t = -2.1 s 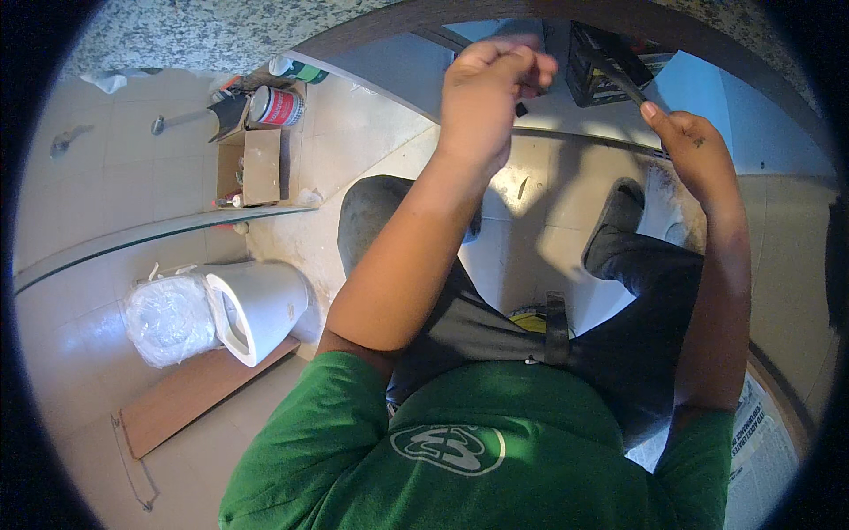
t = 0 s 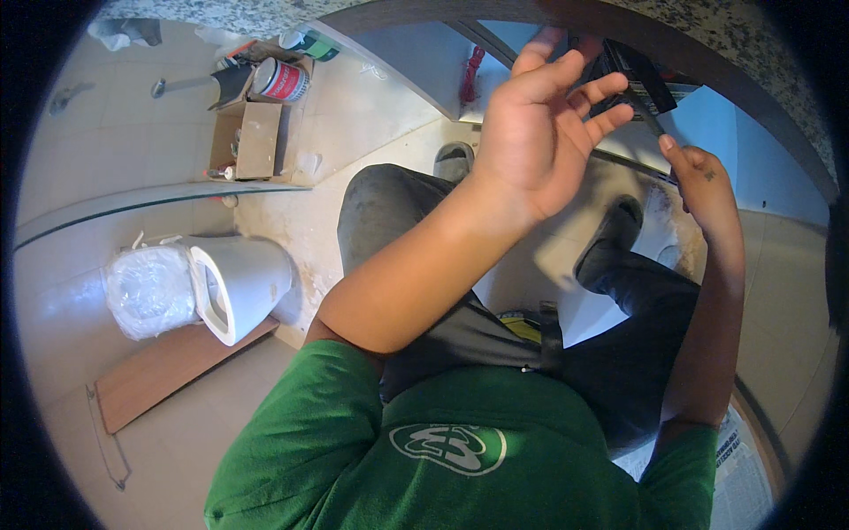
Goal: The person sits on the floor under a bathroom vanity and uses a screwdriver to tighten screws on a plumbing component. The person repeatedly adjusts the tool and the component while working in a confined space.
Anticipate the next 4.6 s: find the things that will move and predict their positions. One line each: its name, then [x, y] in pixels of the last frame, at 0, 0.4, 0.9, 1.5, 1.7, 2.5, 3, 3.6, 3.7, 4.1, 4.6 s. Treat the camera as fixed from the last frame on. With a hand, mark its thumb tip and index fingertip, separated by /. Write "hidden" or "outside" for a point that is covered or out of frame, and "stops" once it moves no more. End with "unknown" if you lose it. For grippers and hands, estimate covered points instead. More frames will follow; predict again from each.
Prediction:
chisel with black and orange handle: [659, 132] [657, 130] [638, 118] [642, 117] [642, 117] [636, 114] [636, 120] [620, 109] [606, 97] [636, 119] [633, 116]
left hand: [563, 50]/[576, 46] [557, 72]/[574, 88] [611, 65]/[610, 78] [594, 48]/[609, 73] [592, 47]/[607, 73] [587, 44]/[602, 64] [584, 48]/[598, 69] [566, 36]/[578, 59] [555, 33]/[566, 57] [590, 52]/[599, 82] [588, 49]/[596, 90]
right hand: [664, 139]/[681, 183] [656, 134]/[670, 168] [636, 137]/[650, 132] [663, 150]/[683, 184] [663, 152]/[684, 188] [656, 146]/[675, 181] [657, 156]/[672, 185] [638, 151]/[654, 165] [629, 148]/[643, 155] [655, 149]/[672, 188] [653, 149]/[671, 185]

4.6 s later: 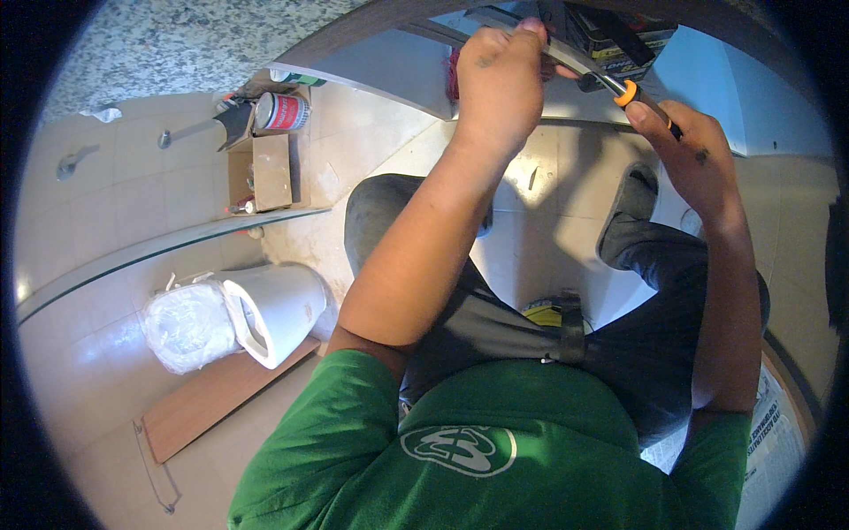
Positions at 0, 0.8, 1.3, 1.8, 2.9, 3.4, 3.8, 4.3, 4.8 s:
chisel with black and orange handle: [605, 79] [610, 85] [601, 80] [597, 78] [581, 81] [596, 79] stops
left hand: [534, 23]/[556, 63] [538, 28]/[562, 59] [532, 25]/[551, 63] [524, 24]/[545, 54] [512, 27]/[536, 56] [528, 27]/[548, 55] stops
right hand: [632, 109]/[664, 144] [633, 112]/[662, 146] [626, 108]/[660, 140] [621, 105]/[651, 141] [608, 107]/[643, 140] [622, 107]/[656, 144] stops

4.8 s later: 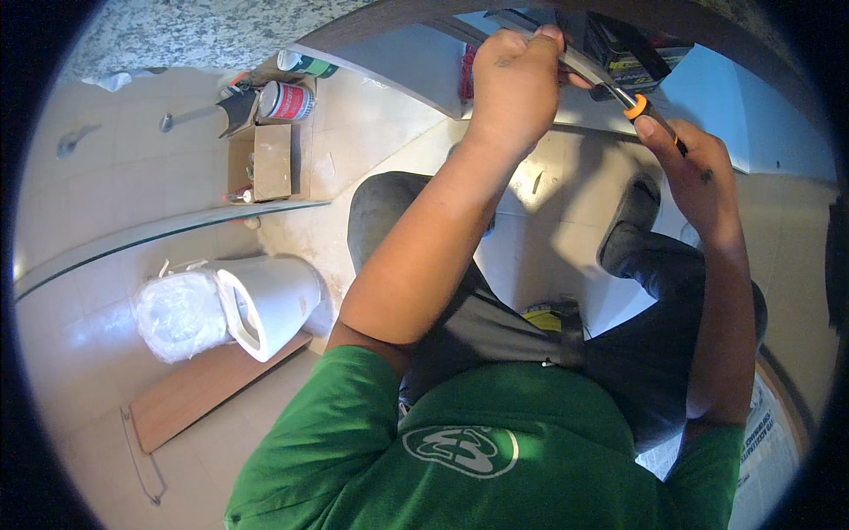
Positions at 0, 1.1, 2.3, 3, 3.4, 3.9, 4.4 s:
chisel with black and orange handle: [618, 94] [602, 88] [604, 97] [593, 92] [578, 86] [603, 100] [643, 183]
left hand: [553, 32]/[579, 60] [537, 25]/[551, 65] [534, 31]/[560, 58] [523, 29]/[543, 62] [512, 28]/[527, 65] [540, 49]/[556, 66] [480, 25]/[477, 6]
right hand: [642, 123]/[668, 160] [627, 124]/[655, 149] [630, 127]/[660, 165] [613, 131]/[644, 155] [602, 119]/[635, 151] [623, 129]/[653, 172] [652, 205]/[665, 241]

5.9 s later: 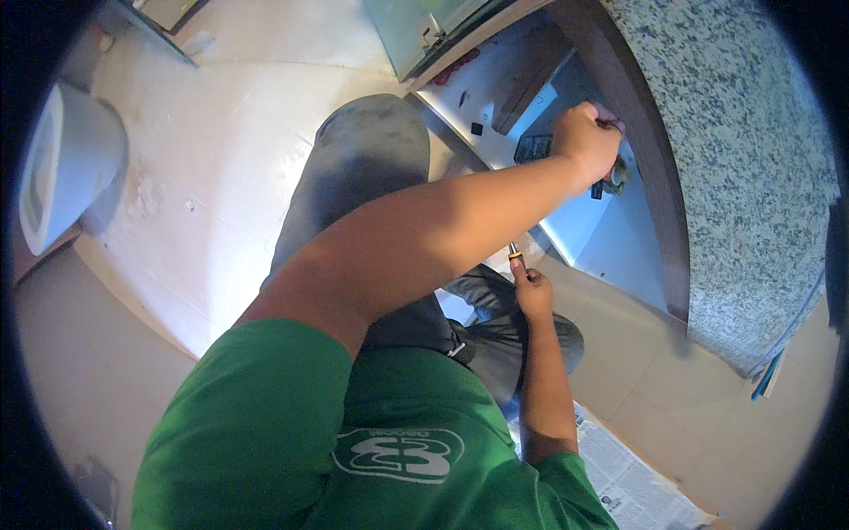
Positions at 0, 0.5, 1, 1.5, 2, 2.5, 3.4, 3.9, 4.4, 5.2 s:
chisel with black and orange handle: [513, 249] [513, 244] [514, 244] [516, 240] [516, 239] [515, 242] [504, 233] [498, 227] stops
left hand: [613, 130]/[614, 125] [583, 100]/[582, 113] [610, 123]/[602, 102] [608, 120]/[607, 108] [620, 142]/[620, 137] [631, 169]/[633, 164] [621, 175]/[618, 171] [577, 185]/[556, 192] [540, 181]/[547, 184] [514, 171]/[493, 178]
right hand: [513, 260]/[519, 286] [514, 260]/[519, 284] [514, 258]/[520, 282] [515, 255]/[519, 279] [516, 254]/[519, 279] [515, 255]/[517, 279] [507, 250]/[507, 270] [503, 245]/[502, 259] stops

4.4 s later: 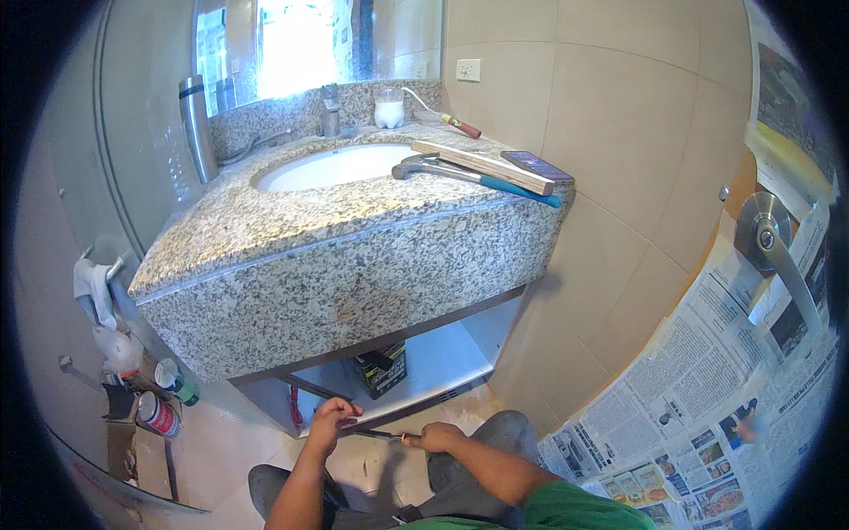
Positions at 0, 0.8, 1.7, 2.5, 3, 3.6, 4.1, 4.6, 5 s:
left hand: [345, 415]/[347, 412] [346, 421]/[348, 434] [345, 420]/[346, 433] [346, 412]/[344, 424] [349, 412]/[345, 424] [351, 412]/[348, 425] [351, 412]/[348, 426] [332, 391]/[330, 378] [333, 370]/[329, 357]

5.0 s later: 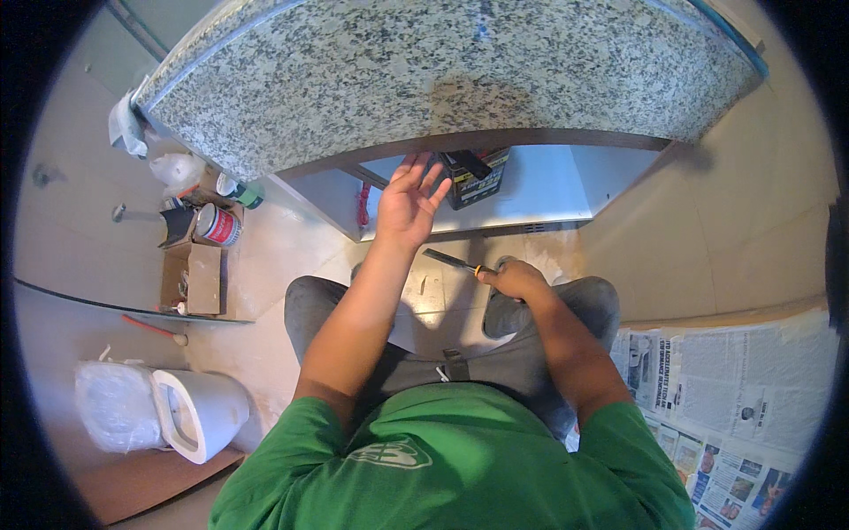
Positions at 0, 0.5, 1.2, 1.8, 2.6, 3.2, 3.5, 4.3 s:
chisel with black and orange handle: [468, 266] [469, 266] [471, 264] [477, 247] [478, 244] [490, 244] [487, 254] [475, 265]
left hand: [416, 168]/[415, 152] [455, 174]/[427, 150] [431, 179]/[431, 170] [381, 205]/[382, 202] [424, 220]/[426, 216] [412, 208]/[419, 215] [433, 229]/[432, 221] [433, 216]/[437, 233]
right hand: [478, 275]/[505, 286] [478, 276]/[503, 288] [482, 279]/[505, 281] [493, 272]/[508, 271] [489, 270]/[499, 268] [497, 269]/[503, 265] [485, 279]/[494, 281] [479, 292]/[488, 298]

